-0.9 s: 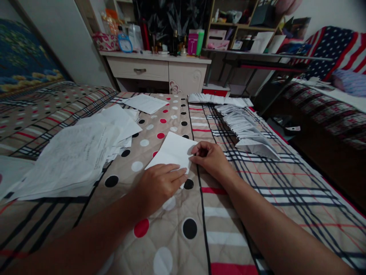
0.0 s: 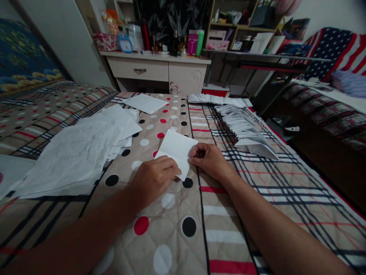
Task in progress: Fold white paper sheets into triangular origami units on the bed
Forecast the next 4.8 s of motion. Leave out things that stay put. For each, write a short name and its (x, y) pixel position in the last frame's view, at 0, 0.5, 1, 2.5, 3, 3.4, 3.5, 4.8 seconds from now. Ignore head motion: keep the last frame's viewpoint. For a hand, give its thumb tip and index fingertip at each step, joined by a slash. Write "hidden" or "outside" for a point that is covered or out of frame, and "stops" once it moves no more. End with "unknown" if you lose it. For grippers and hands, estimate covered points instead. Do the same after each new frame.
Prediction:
white folded paper sheet: (175, 151) (176, 150) (176, 150) (177, 150) (176, 149) (176, 151) (176, 151) (184, 139)
left hand: (176, 172)/(180, 175) (172, 162)/(163, 172) (170, 162)/(161, 173) (169, 164)/(169, 162) (166, 167)/(187, 166) (171, 164)/(170, 142) (172, 165)/(164, 137) (167, 145)/(167, 158)
right hand: (190, 160)/(192, 158) (190, 160)/(191, 159) (190, 160)/(191, 159) (190, 160)/(191, 159) (193, 159)/(192, 154) (190, 152)/(196, 141) (186, 158)/(192, 144) (179, 153)/(183, 163)

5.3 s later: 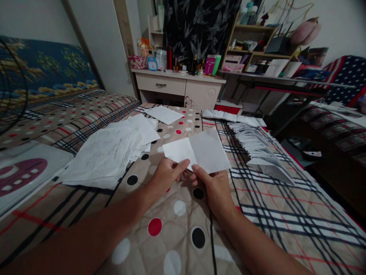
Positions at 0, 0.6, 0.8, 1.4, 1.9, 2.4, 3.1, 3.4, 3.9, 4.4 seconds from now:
white folded paper sheet: (197, 152) (186, 158) (185, 156) (186, 164) stops
left hand: (189, 158)/(188, 169) (179, 159)/(172, 168) (178, 157)/(172, 164) (178, 171)/(179, 172) (177, 180)/(181, 180) (177, 178)/(181, 179) (177, 178)/(180, 179) (177, 177)/(184, 171) (176, 178)/(185, 176) (177, 178)/(186, 174)
right hand: (193, 164)/(193, 168) (208, 165)/(201, 156) (208, 166)/(196, 157) (194, 189)/(183, 182) (193, 171)/(193, 172) (194, 170)/(197, 175) (194, 168)/(197, 172) stops

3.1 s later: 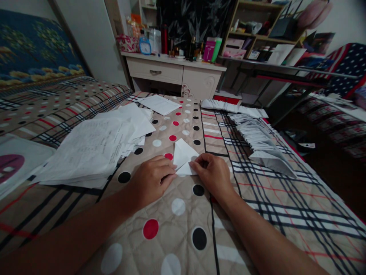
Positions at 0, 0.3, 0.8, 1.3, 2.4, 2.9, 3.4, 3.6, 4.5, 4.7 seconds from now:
white folded paper sheet: (184, 157) (185, 157) (185, 158) (185, 158) (183, 158) (183, 158) (184, 157) (185, 156) (190, 151) (190, 151)
left hand: (175, 174)/(178, 175) (174, 173)/(183, 166) (173, 174)/(184, 172) (175, 174)/(184, 170) (175, 173)/(183, 173) (172, 163)/(175, 161) (174, 170)/(177, 150) (174, 169)/(175, 144) (178, 168)/(180, 163) (181, 171)/(181, 164)
right hand: (193, 162)/(196, 166) (192, 162)/(196, 166) (192, 162)/(195, 166) (193, 161)/(196, 166) (192, 163)/(191, 159) (192, 161)/(192, 160) (190, 161)/(195, 150) (190, 161)/(195, 156) (194, 155)/(202, 159) (194, 155)/(201, 159)

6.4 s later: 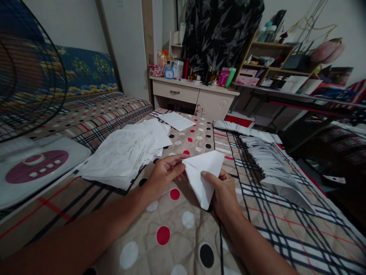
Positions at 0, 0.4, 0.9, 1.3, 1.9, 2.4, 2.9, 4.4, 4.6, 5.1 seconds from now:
white folded paper sheet: (204, 173) (197, 176) (190, 192) (195, 201) (194, 200) (194, 201) (194, 202) (198, 203) stops
left hand: (189, 166)/(190, 158) (190, 166)/(188, 170) (191, 179)/(191, 170) (191, 195)/(194, 185) (185, 187)/(191, 184) (187, 181)/(190, 179) (186, 182)/(192, 181) (183, 193)/(193, 190) (185, 193)/(193, 189) (188, 194)/(192, 189)
right hand: (202, 172)/(204, 168) (198, 172)/(201, 166) (199, 186)/(204, 185) (209, 197)/(212, 201) (199, 181)/(200, 182) (198, 179)/(200, 180) stops

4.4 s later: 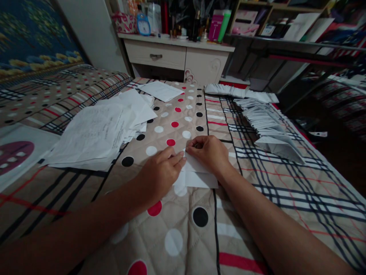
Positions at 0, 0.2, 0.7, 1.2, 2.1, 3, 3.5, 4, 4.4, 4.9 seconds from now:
left hand: (173, 165)/(185, 161) (176, 165)/(185, 160) (179, 165)/(184, 160) (177, 161)/(189, 161) (175, 164)/(182, 166) (172, 153)/(178, 154) (173, 160)/(178, 163) (178, 168)/(181, 168) (180, 168)/(180, 169) (181, 168)/(180, 170)
right hand: (189, 148)/(189, 149) (189, 148)/(189, 149) (189, 148)/(189, 149) (190, 149)/(190, 150) (191, 149)/(190, 149) (191, 154)/(192, 150) (189, 164)/(188, 159) (189, 167)/(188, 160) (189, 167)/(188, 160) (191, 159)/(191, 154)

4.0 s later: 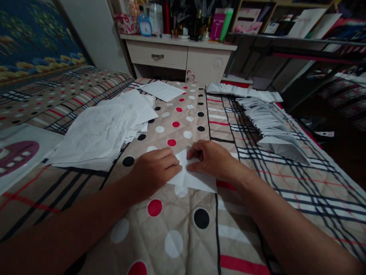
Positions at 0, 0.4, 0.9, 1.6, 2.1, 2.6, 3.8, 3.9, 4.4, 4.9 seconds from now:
white folded paper sheet: (188, 174) (188, 174) (190, 173) (192, 173) (192, 173) (187, 163) (177, 152) (177, 153) (186, 172) (186, 173)
left hand: (179, 169)/(182, 169) (181, 168)/(181, 169) (182, 168)/(182, 170) (182, 169)/(183, 170) (185, 165)/(183, 164) (178, 149)/(178, 150) (170, 161)/(162, 143) (175, 164)/(168, 149) (194, 186)/(188, 162) (196, 183)/(188, 159)
right hand: (190, 167)/(189, 160) (190, 167)/(189, 160) (192, 159)/(193, 154) (182, 148)/(190, 153) (184, 147)/(190, 154) (190, 140)/(196, 146) (198, 190)/(191, 186) (197, 191)/(190, 188) (199, 181)/(205, 185) (197, 178)/(203, 183)

